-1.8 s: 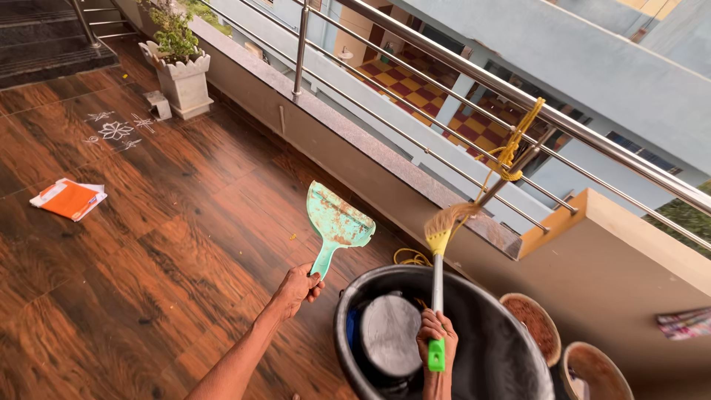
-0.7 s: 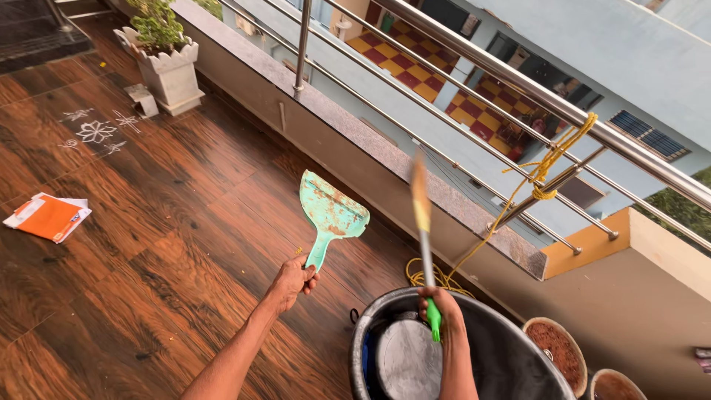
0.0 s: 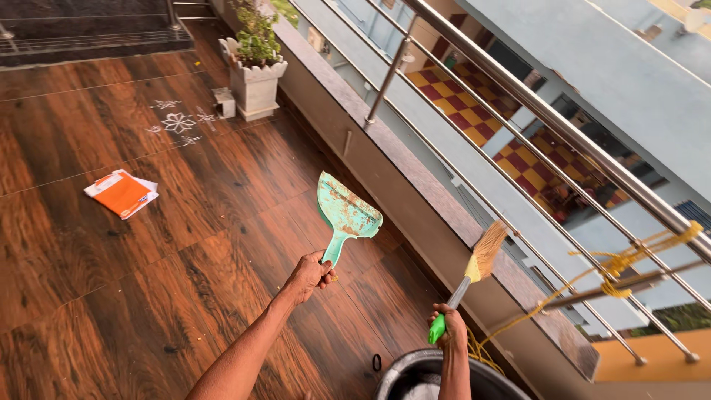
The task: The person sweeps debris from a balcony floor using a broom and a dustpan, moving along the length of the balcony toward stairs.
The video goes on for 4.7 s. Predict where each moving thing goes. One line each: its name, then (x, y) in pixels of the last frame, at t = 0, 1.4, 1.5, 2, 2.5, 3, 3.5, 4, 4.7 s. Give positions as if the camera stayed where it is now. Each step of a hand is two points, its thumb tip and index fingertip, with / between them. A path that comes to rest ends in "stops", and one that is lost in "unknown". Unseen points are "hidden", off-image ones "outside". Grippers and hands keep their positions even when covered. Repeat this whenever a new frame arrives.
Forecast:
mint green plastic dustpan: (345, 214) (197, 132) (179, 119) (131, 78) (105, 33) (93, 5) outside outside outside
straw broom with green handle: (468, 280) (261, 137) (251, 130) (215, 91) (192, 44) (175, 19) outside outside outside
left hand: (330, 261)/(336, 255) (218, 175)/(219, 169) (204, 163)/(207, 163) (160, 121)/(163, 120) (138, 74)/(138, 70) (125, 42)/(127, 43) (89, 11)/(90, 9) outside outside
right hand: (435, 300)/(436, 302) (300, 185)/(296, 186) (291, 177)/(286, 178) (247, 131)/(246, 134) (224, 79)/(222, 83) (207, 53)/(206, 57) (177, 25)/(179, 29) outside outside

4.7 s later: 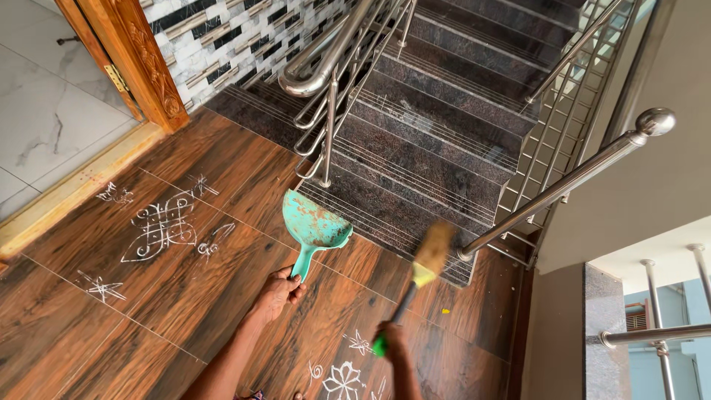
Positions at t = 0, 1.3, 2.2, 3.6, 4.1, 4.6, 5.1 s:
mint green plastic dustpan: (313, 228) (333, 206) (325, 194) (336, 200) (352, 191) (350, 174) (347, 168)
straw broom with green handle: (416, 286) (362, 246) (391, 251) (376, 254) (410, 235) (418, 224) (378, 186)
left hand: (301, 274)/(307, 271) (324, 247)/(329, 247) (314, 233)/(318, 228) (323, 240)/(329, 240) (336, 232)/(341, 227) (332, 216)/(337, 214) (329, 206)/(332, 206)
right hand: (384, 315)/(378, 319) (361, 300)/(363, 304) (366, 283)/(372, 288) (362, 313)/(367, 313) (408, 335)/(410, 322) (387, 277)/(392, 277) (367, 249)/(371, 246)

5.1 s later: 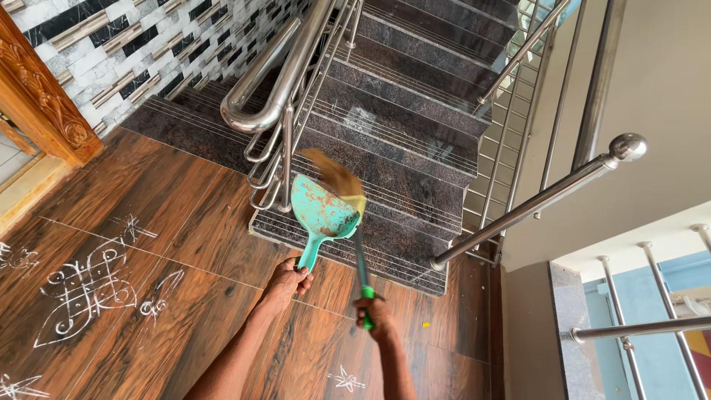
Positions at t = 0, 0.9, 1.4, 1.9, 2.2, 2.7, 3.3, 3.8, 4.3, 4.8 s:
mint green plastic dustpan: (322, 217) (290, 235) (308, 258) (275, 258) (251, 248) (203, 267) (144, 315) (122, 311) (100, 304) (78, 292)
straw broom with green handle: (358, 229) (330, 287) (385, 312) (347, 297) (322, 287) (314, 309) (252, 347) (219, 335) (209, 279) (198, 245)
left hand: (307, 265)/(310, 263) (278, 287)/(284, 281) (297, 314)/(301, 309) (272, 307)/(277, 301) (247, 303)/(253, 300) (209, 325)/(217, 319) (167, 373)/(173, 364) (146, 361)/(152, 352) (121, 360)/(131, 352) (99, 355)/(111, 350)
right hand: (355, 304)/(359, 299) (321, 359)/(328, 357) (380, 389)/(381, 387) (347, 360)/(353, 359) (339, 365)/(341, 366) (319, 382)/(328, 384) outside (265, 384)/(268, 381) (226, 316)/(233, 319) (214, 299)/(219, 300)

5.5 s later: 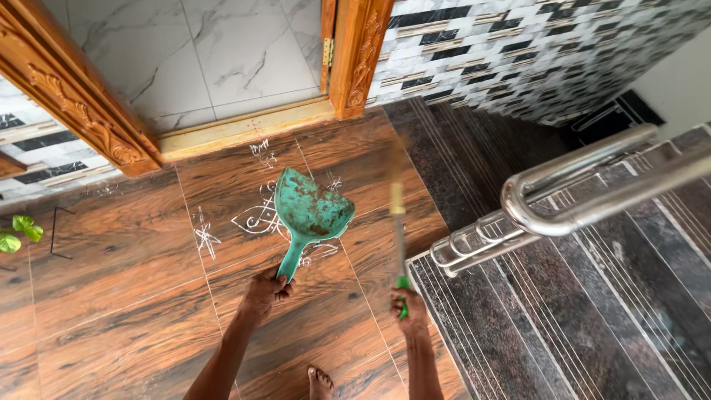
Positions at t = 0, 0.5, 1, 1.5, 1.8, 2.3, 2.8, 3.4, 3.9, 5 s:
mint green plastic dustpan: (310, 214) (298, 214) (283, 213) (234, 221) (220, 227) (210, 242) (234, 234) (224, 222) (222, 224) (141, 319)
straw broom with green handle: (399, 223) (429, 205) (336, 190) (314, 197) (272, 218) (365, 259) (308, 227) (324, 180) (354, 223) (317, 337)
left hand: (285, 274)/(292, 267) (282, 271)/(290, 267) (270, 271)/(278, 267) (233, 279)/(238, 268) (219, 287)/(224, 276) (207, 305)/(217, 293) (231, 292)/(239, 283) (228, 279)/(232, 268) (226, 281)/(234, 273) (156, 387)/(169, 369)
right hand: (389, 291)/(392, 288) (400, 235)/(408, 237) (378, 269)/(380, 256) (334, 255)/(337, 254) (334, 294)/(331, 271) (360, 330)/(364, 325) (353, 322)/(356, 294) (358, 235)/(361, 227) (373, 306)/(375, 292) outside

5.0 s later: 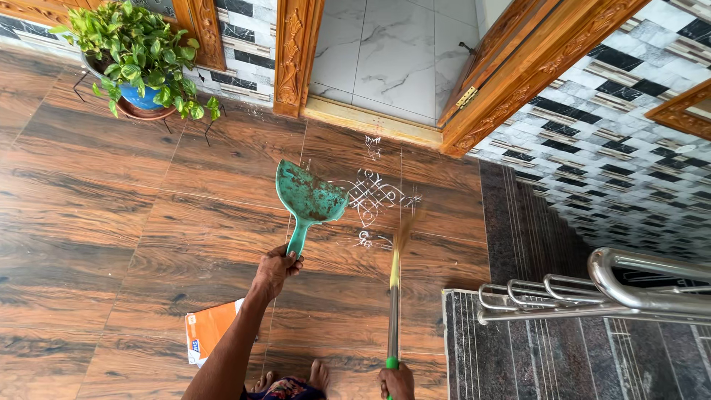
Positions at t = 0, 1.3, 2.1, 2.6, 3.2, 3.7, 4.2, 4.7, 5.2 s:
mint green plastic dustpan: (308, 201) (274, 211) (269, 183) (287, 173) (287, 168) (258, 171) (231, 175) stops
straw broom with green handle: (394, 289) (361, 258) (393, 231) (319, 204) (398, 188) (304, 162) (280, 157) (277, 147) (282, 141)
left hand: (294, 249)/(302, 245) (267, 263)/(274, 257) (264, 230)/(269, 229) (281, 216)/(284, 213) (279, 212)/(284, 208) (250, 216)/(257, 214) (226, 221)/(232, 219) stops
right hand: (378, 369)/(383, 361) (357, 316)/(360, 318) (382, 279)/(384, 283) (358, 282)/(355, 265) (387, 228)/(390, 235) (345, 225)/(348, 208) (333, 213)/(333, 203) (325, 195)/(325, 195) (332, 190)/(332, 188)

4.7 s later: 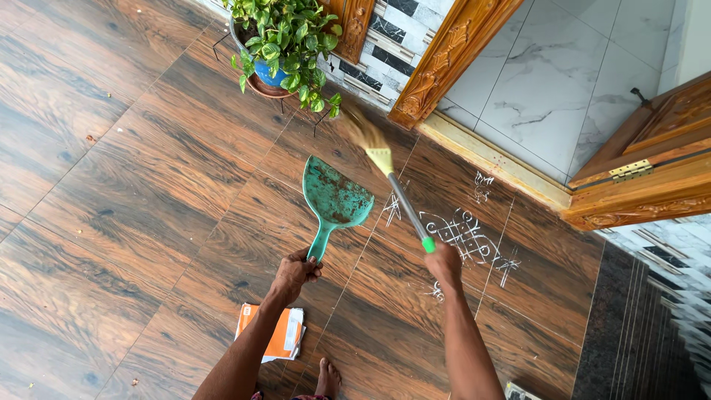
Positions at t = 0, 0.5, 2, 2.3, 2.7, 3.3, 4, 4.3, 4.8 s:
mint green plastic dustpan: (333, 201) (336, 201) (343, 216) (340, 218) (330, 227) (298, 221) (234, 211) (216, 210) (208, 207)
straw broom with green handle: (391, 177) (399, 170) (382, 175) (360, 190) (361, 204) (333, 266) (270, 219) (271, 211) (276, 196)
left hand: (315, 255)/(322, 252) (315, 254)/(321, 250) (322, 263)/(329, 264) (323, 266)/(329, 264) (313, 274)/(320, 271) (283, 275)/(291, 269) (220, 272)/(227, 264) (201, 270)/(212, 268) (195, 272)/(205, 264)
right hand: (426, 251)/(426, 249) (437, 248)/(436, 244) (424, 264)/(424, 243) (407, 257)/(405, 243) (416, 273)/(417, 262) (340, 356)/(346, 348) (300, 287)/(300, 271) (263, 287)/(268, 286) (279, 264)/(285, 253)

